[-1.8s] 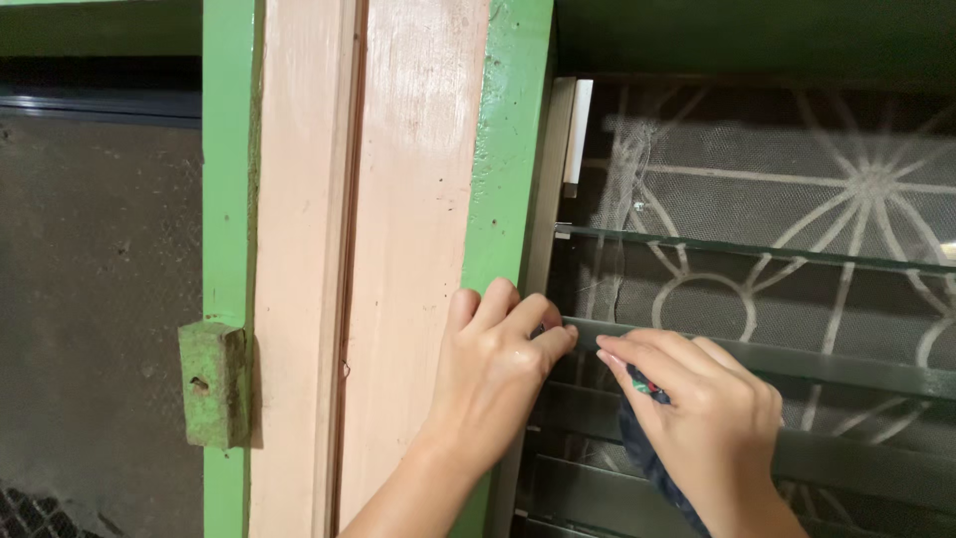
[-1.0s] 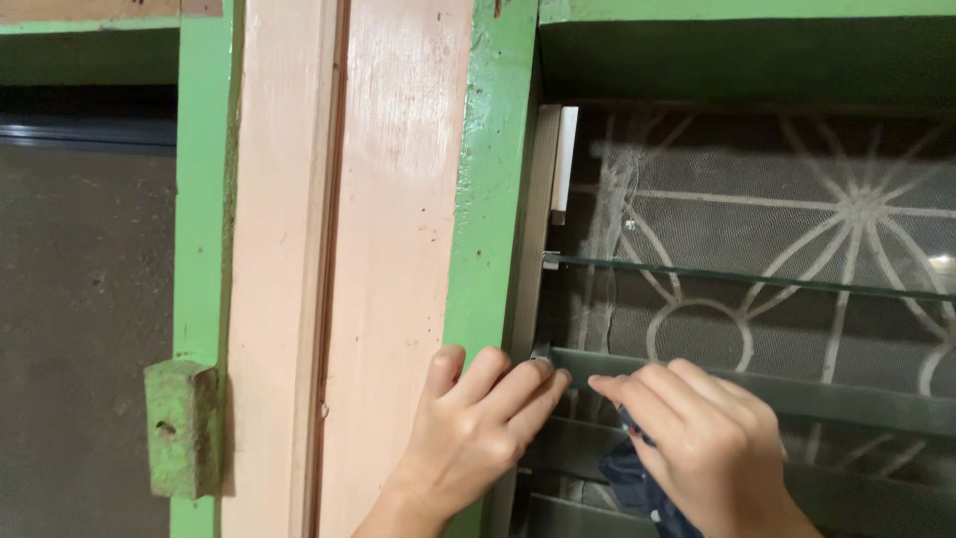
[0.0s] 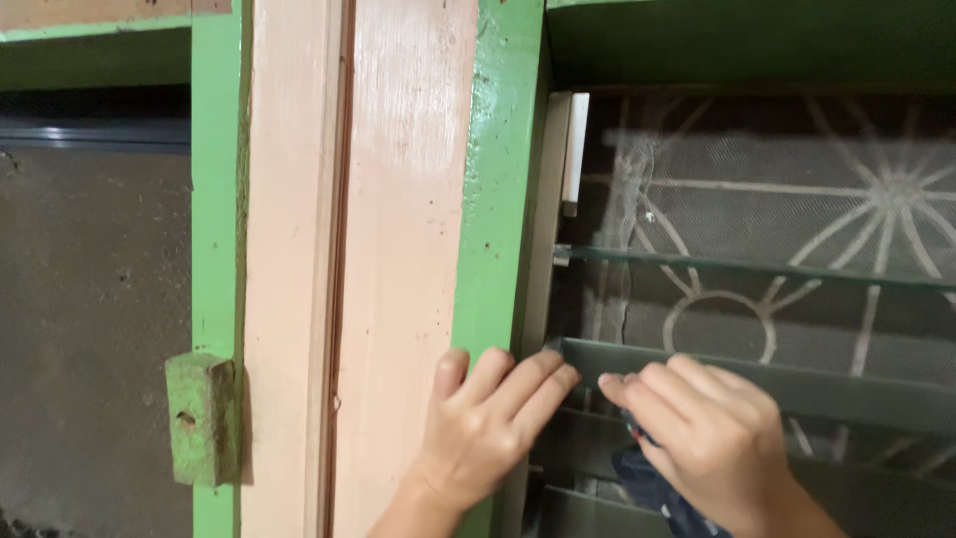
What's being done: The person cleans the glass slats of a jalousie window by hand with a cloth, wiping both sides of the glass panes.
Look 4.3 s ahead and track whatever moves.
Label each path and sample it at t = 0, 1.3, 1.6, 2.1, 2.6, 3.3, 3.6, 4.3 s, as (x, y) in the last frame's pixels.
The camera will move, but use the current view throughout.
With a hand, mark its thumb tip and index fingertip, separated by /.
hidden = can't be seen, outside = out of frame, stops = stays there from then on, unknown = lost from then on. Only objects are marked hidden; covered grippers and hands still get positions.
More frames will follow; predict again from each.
dark navy patterned cloth: (645, 478) (669, 402) (666, 430) (646, 437) (645, 435) (658, 455) (653, 460) (673, 454)
left hand: (544, 397)/(565, 364) (585, 412)/(566, 426) (565, 401)/(559, 432) (571, 400)/(568, 406) (555, 389)/(545, 375) (528, 374)/(534, 348) (534, 363)/(528, 356) (693, 511)/(667, 490)
right hand: (618, 398)/(619, 389) (649, 344)/(617, 298) (562, 348)/(553, 328) (548, 377)/(537, 364) (559, 372)/(555, 363) (580, 367)/(571, 330) (586, 380)/(584, 339) (691, 481)/(672, 419)

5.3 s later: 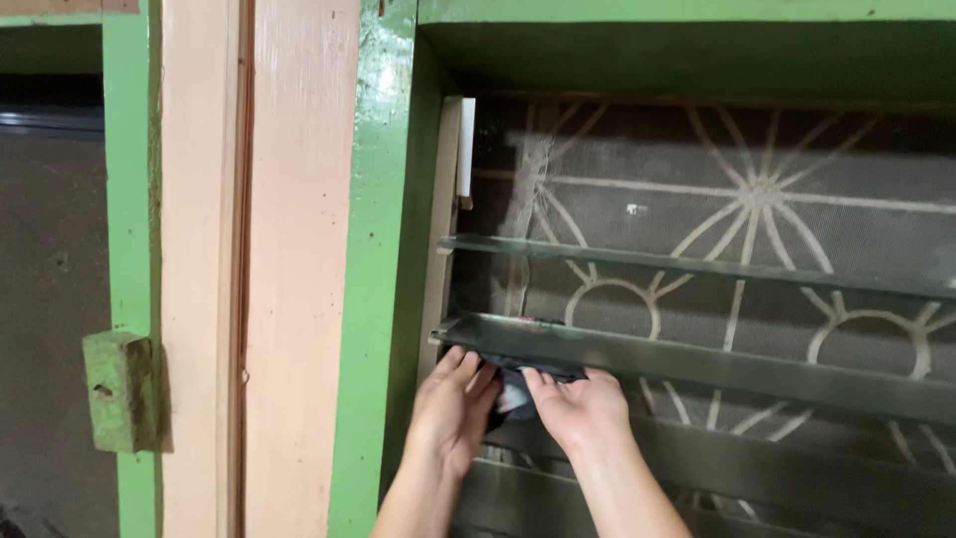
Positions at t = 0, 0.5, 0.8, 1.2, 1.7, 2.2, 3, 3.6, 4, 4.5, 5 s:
dark navy patterned cloth: (515, 377) (505, 349) (566, 357) (612, 393) (702, 406) (821, 428) outside (444, 379) (458, 386) (472, 433) (453, 411)
left hand: (472, 359)/(472, 341) (474, 338)/(485, 323) (512, 357)/(525, 345) (557, 398)/(572, 374) (643, 401)/(657, 380) (763, 420)/(776, 400) (947, 441)/outside (466, 423)/(475, 388) (433, 424)/(439, 431) (470, 459)/(452, 446) (459, 468)/(466, 440)
right hand: (578, 351)/(549, 330) (549, 336)/(541, 328) (608, 361)/(593, 345) (652, 426)/(635, 396) (753, 455)/(720, 409) (865, 450)/(825, 407) outside (494, 405)/(489, 354) (480, 422)/(463, 415) (494, 457)/(477, 447) (490, 466)/(478, 452)

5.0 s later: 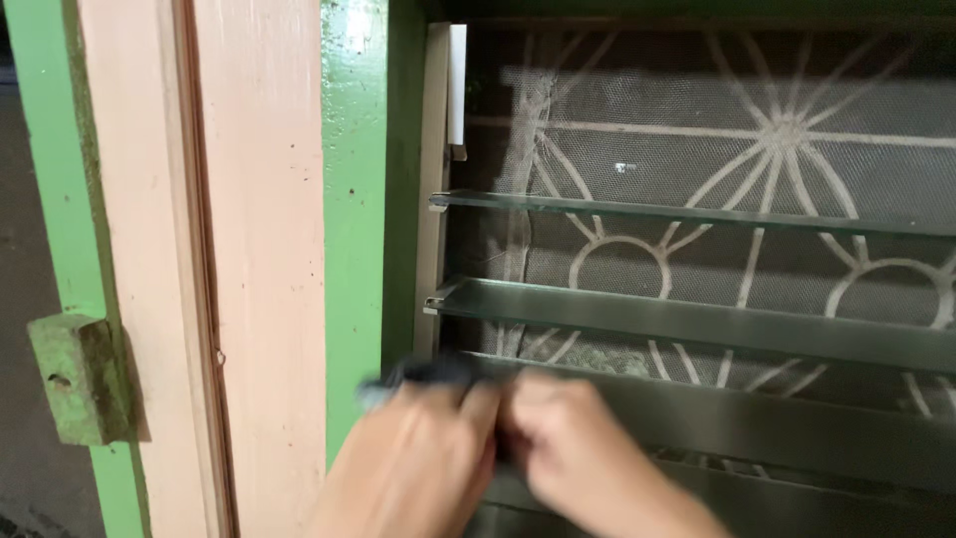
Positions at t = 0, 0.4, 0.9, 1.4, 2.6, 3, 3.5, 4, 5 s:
dark navy patterned cloth: (456, 386) (547, 387) (631, 436) (557, 259) (633, 248) (715, 260) (798, 270) (878, 278) outside
left hand: (465, 445)/(470, 415) (564, 392)/(533, 364) (678, 455)/(689, 425) (526, 216)/(541, 233) (607, 265)/(603, 240) (692, 263)/(683, 245) (784, 266)/(777, 247) (851, 264)/(854, 246) outside
right hand: (498, 443)/(485, 429) (608, 409)/(592, 397) (714, 473)/(686, 470) (609, 251)/(579, 242) (681, 247)/(657, 240) (754, 259)/(741, 247) (824, 274)/(806, 262) (932, 283)/(897, 270) outside

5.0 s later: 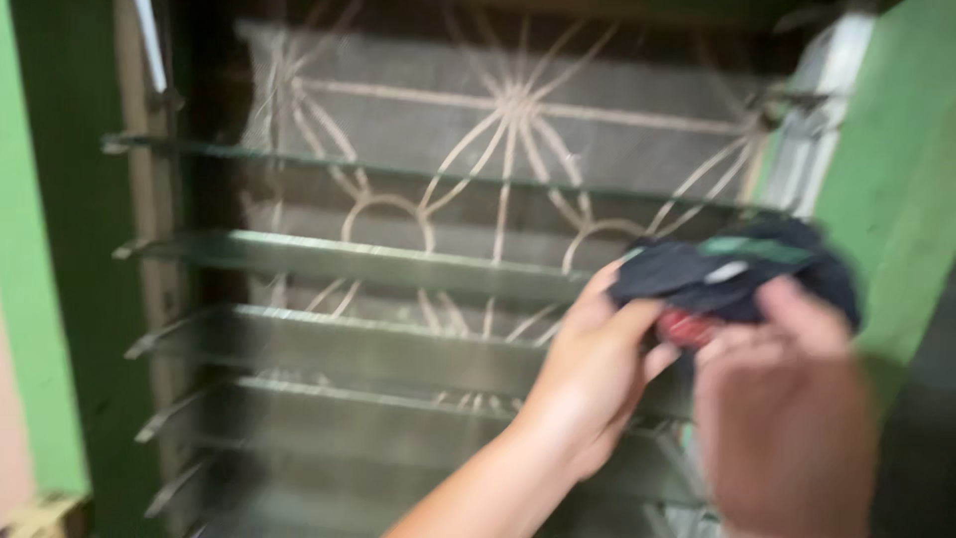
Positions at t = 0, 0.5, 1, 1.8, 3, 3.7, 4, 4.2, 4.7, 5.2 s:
dark navy patterned cloth: (732, 281) (335, 500) (277, 411) (318, 466) (419, 498) (521, 475) (566, 512) (582, 490) (606, 475) outside
left hand: (647, 311)/(654, 274) (300, 473)/(305, 455) (256, 429)/(268, 419) (277, 461)/(294, 449) (369, 488)/(387, 473) (484, 466)/(494, 460) (518, 494)/(538, 480) (543, 490)/(554, 469) (577, 475)/(592, 467) outside
right hand: (752, 321)/(735, 303) (319, 502)/(348, 469) (258, 422)/(250, 409) (344, 465)/(348, 451) (464, 500)/(457, 488) (572, 484)/(561, 476) (621, 526)/(607, 505) (639, 505)/(626, 493) (657, 496)/(645, 478) outside

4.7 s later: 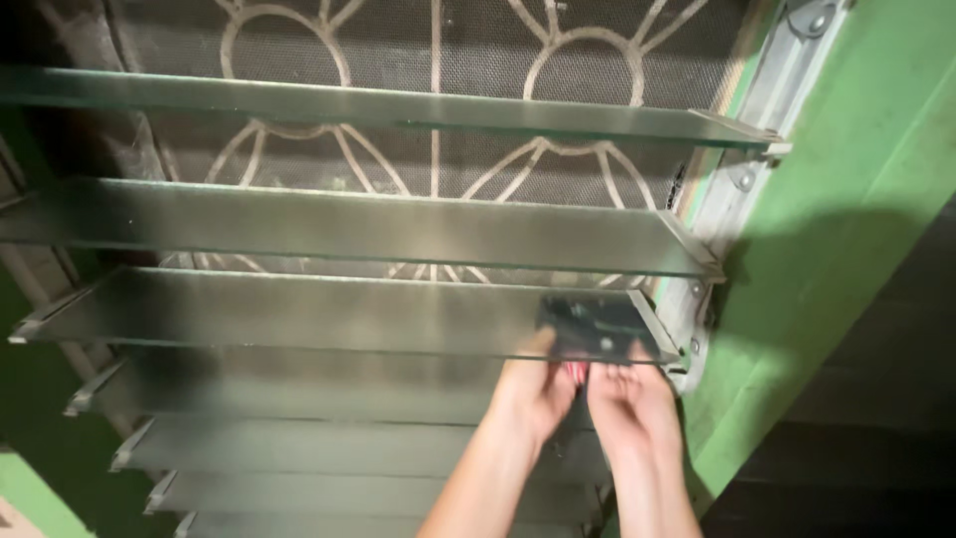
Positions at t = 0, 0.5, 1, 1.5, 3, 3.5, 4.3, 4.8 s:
dark navy patterned cloth: (590, 332) (556, 474) (559, 370) (559, 397) (360, 416) (305, 419) (219, 378) (209, 379)
left hand: (560, 333)/(575, 324) (521, 476)/(522, 446) (516, 374)/(536, 370) (519, 394)/(530, 372) (309, 414)/(337, 395) (256, 415)/(288, 395) (180, 385)/(200, 366) (172, 398)/(195, 380)
right hand: (642, 348)/(631, 332) (612, 465)/(587, 455) (600, 382)/(577, 371) (600, 400)/(581, 386) (404, 426)/(387, 409) (346, 427)/(337, 411) (242, 378)/(225, 368) (232, 376)/(214, 369)

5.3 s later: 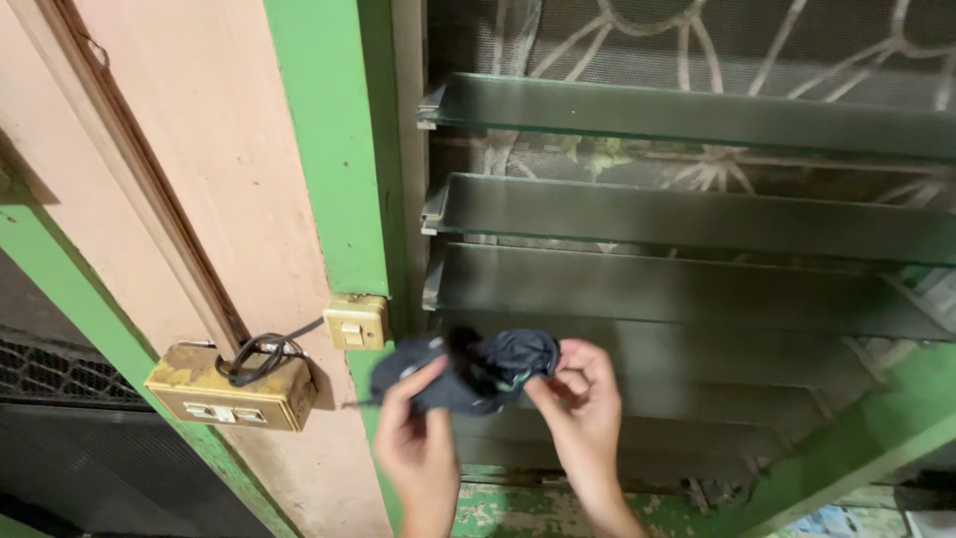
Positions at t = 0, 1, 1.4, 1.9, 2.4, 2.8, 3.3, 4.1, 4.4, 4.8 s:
dark navy patterned cloth: (466, 371) (637, 332) (570, 336) (502, 327) (678, 333) (451, 301) (722, 335) (762, 348) (762, 310) (770, 313)
left hand: (444, 400)/(441, 360) (675, 360)/(656, 326) (584, 353)/(567, 329) (533, 324)/(513, 333) (704, 358)/(691, 361) (457, 330)/(453, 330) (757, 365)/(743, 360) (802, 366)/(774, 357) (781, 330)/(770, 334) (776, 350)/(770, 351)
right hand: (532, 378)/(551, 349) (682, 357)/(673, 348) (615, 374)/(613, 341) (561, 340)/(538, 323) (703, 354)/(707, 335) (481, 327)/(468, 315) (776, 374)/(758, 347) (830, 371)/(799, 346) (808, 325)/(792, 320) (825, 356)/(812, 346)

